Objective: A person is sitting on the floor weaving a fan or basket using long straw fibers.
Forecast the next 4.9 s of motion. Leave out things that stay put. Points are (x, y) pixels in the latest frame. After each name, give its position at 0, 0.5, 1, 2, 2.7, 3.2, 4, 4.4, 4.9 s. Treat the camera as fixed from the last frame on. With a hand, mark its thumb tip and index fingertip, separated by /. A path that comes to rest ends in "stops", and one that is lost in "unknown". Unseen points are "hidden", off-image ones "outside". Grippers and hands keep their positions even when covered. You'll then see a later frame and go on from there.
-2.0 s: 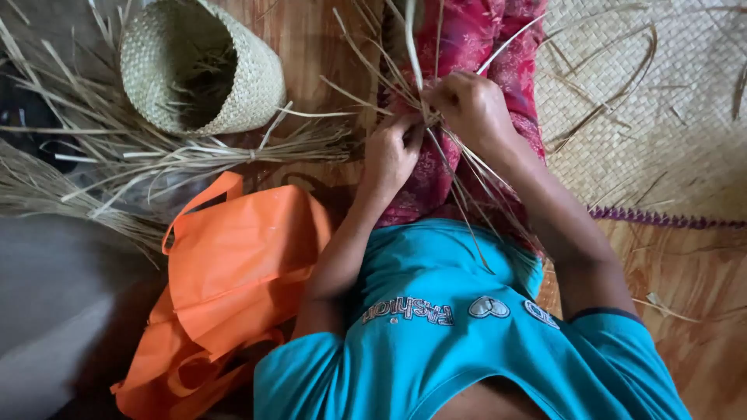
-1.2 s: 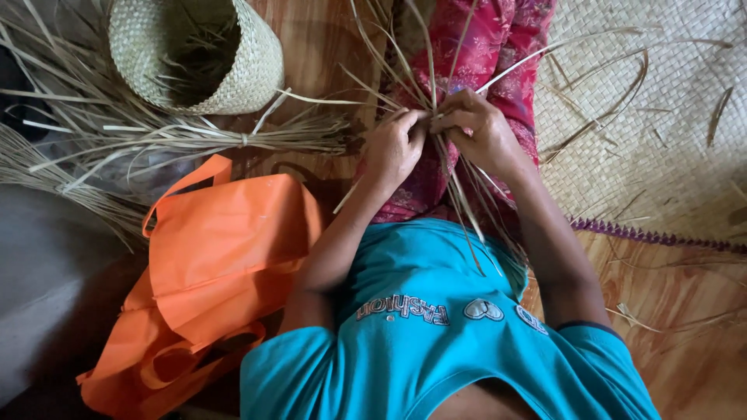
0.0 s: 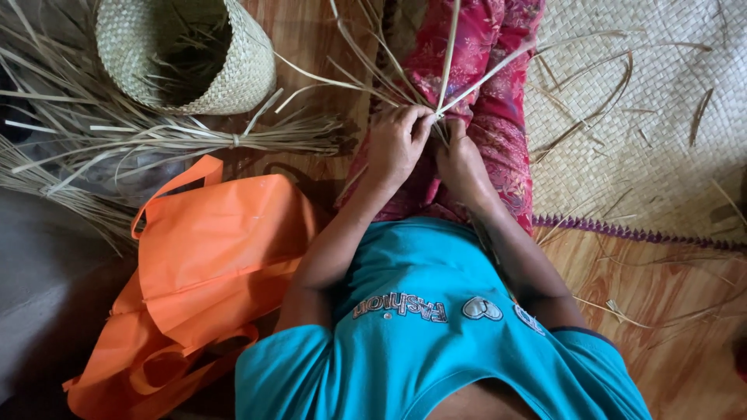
small woven straw piece with long loose strands: (435, 118) (435, 118) (434, 119) (432, 121) (427, 118) stops
left hand: (433, 118)/(429, 116) (423, 126)/(422, 122) (425, 124)/(426, 120) (428, 127)/(425, 124) (414, 126)/(423, 121) (420, 124)/(423, 118) (417, 122)/(416, 123) (413, 126)/(412, 117) (417, 120)/(412, 119)
right hand: (436, 147)/(445, 130) (437, 132)/(435, 145) (435, 132)/(434, 146) (444, 109)/(456, 107) (427, 141)/(420, 140) (429, 138)/(431, 129) (416, 124)/(414, 114) (418, 96)/(422, 97) (422, 102)/(425, 95)

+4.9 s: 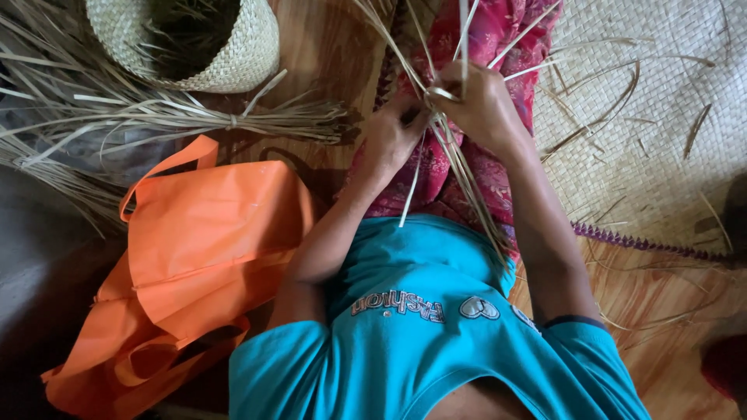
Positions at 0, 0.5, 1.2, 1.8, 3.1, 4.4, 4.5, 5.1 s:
right hand: (436, 97)/(440, 91) (441, 136)/(441, 139) (440, 98)/(437, 86) (438, 143)/(438, 135) (441, 141)/(445, 133) (446, 92)/(444, 90) (447, 112)/(441, 104) (444, 110)/(445, 106)

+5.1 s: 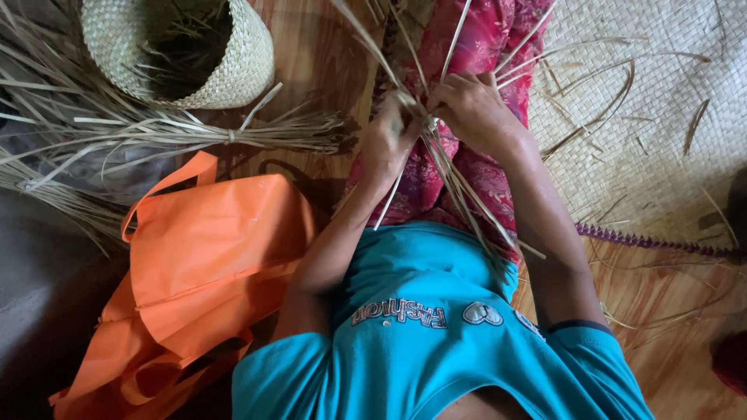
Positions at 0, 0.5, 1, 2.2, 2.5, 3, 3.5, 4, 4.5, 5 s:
left hand: (430, 122)/(418, 108) (427, 118)/(424, 114) (425, 114)/(421, 114) (375, 143)/(389, 152) (424, 157)/(413, 151) (441, 112)/(413, 81) (441, 117)/(407, 72) (436, 108)/(423, 82) (432, 128)/(420, 71) (429, 86)/(423, 43)
right hand: (435, 114)/(436, 109) (432, 135)/(433, 133) (447, 129)/(447, 120) (437, 129)/(428, 133) (437, 124)/(426, 135) (414, 139)/(416, 151) (417, 137)/(422, 145) (415, 141)/(420, 146) (440, 135)/(424, 148) (426, 151)/(425, 157)

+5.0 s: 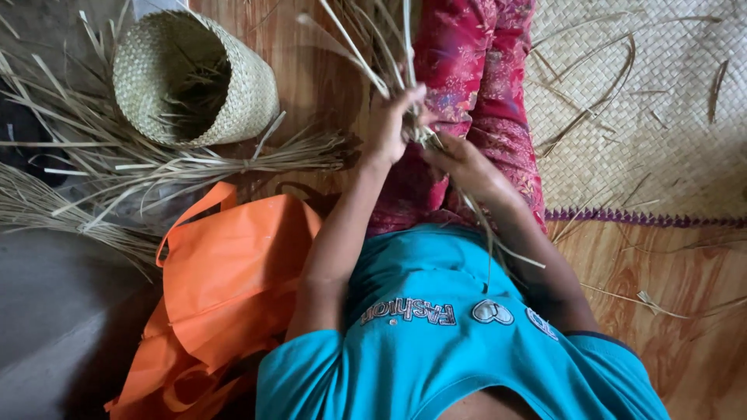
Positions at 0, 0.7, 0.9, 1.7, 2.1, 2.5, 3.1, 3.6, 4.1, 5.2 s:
small woven straw piece with long loose strands: (423, 133) (437, 122) (435, 122) (419, 119) (422, 118) (416, 119) (418, 118) (416, 111) (420, 118) (423, 124)
left hand: (422, 92)/(413, 51) (363, 90)/(345, 77) (407, 131)/(403, 121) (417, 118)/(415, 123) (413, 111)/(413, 120) (417, 116)/(412, 125) (419, 112)/(412, 128) (418, 108)/(410, 126) (417, 107)/(412, 115) (428, 128)/(418, 127)
right hand: (428, 155)/(429, 160) (445, 126)/(433, 147) (442, 124)/(439, 147) (546, 129)/(451, 137) (522, 171)/(459, 166) (536, 218)/(501, 197) (500, 241)/(493, 203) (422, 130)/(416, 116) (426, 169)/(421, 139) (424, 157)/(430, 135)

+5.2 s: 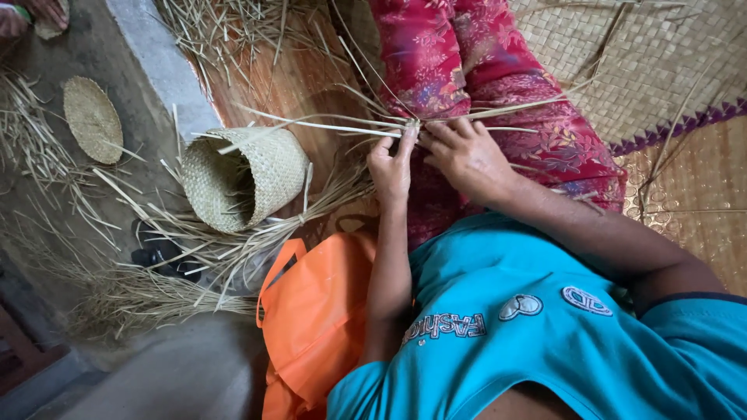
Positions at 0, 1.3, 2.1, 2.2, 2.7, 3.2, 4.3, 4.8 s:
left hand: (419, 130)/(414, 131) (416, 130)/(406, 127) (406, 131)/(401, 130) (395, 131)/(396, 132) (381, 131)/(391, 136) (398, 135)/(403, 137) (406, 139)/(403, 136) (399, 163)/(397, 163)
right hand: (428, 158)/(422, 136) (426, 132)/(430, 123) (427, 140)/(435, 132) (424, 153)/(433, 137) (425, 154)/(435, 138) (417, 147)/(431, 152) (428, 147)/(434, 142) (421, 148)/(429, 141)

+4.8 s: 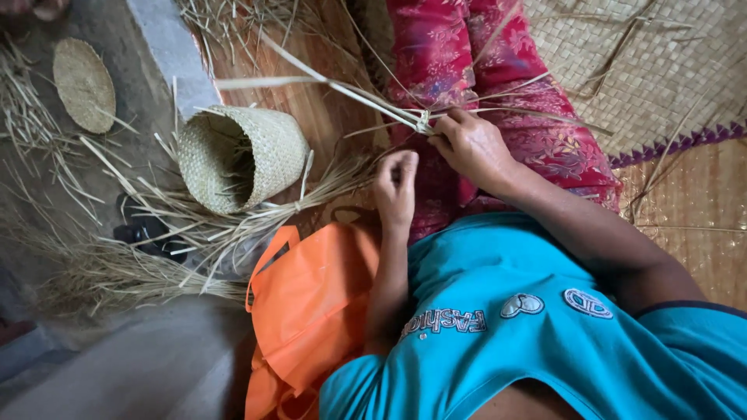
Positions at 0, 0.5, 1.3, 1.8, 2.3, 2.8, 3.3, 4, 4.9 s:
small woven straw piece with long loose strands: (423, 121) (406, 136) (401, 133) (403, 129) (401, 130) (408, 123) (411, 125) (413, 132) (412, 135)
left hand: (412, 153)/(408, 154) (397, 101)/(390, 97) (365, 95)/(376, 95) (357, 137)/(388, 131) (385, 125)/(389, 125) (394, 121)/(402, 130) (401, 122)/(403, 128) (413, 127)/(405, 131) (398, 143)/(407, 131)
right hand: (434, 142)/(442, 135) (429, 152)/(428, 148) (417, 144)/(421, 160) (408, 136)/(422, 159) (414, 135)/(417, 148) (417, 130)/(421, 141) (432, 121)/(431, 125) (432, 153)/(440, 160) (424, 129)/(416, 122)

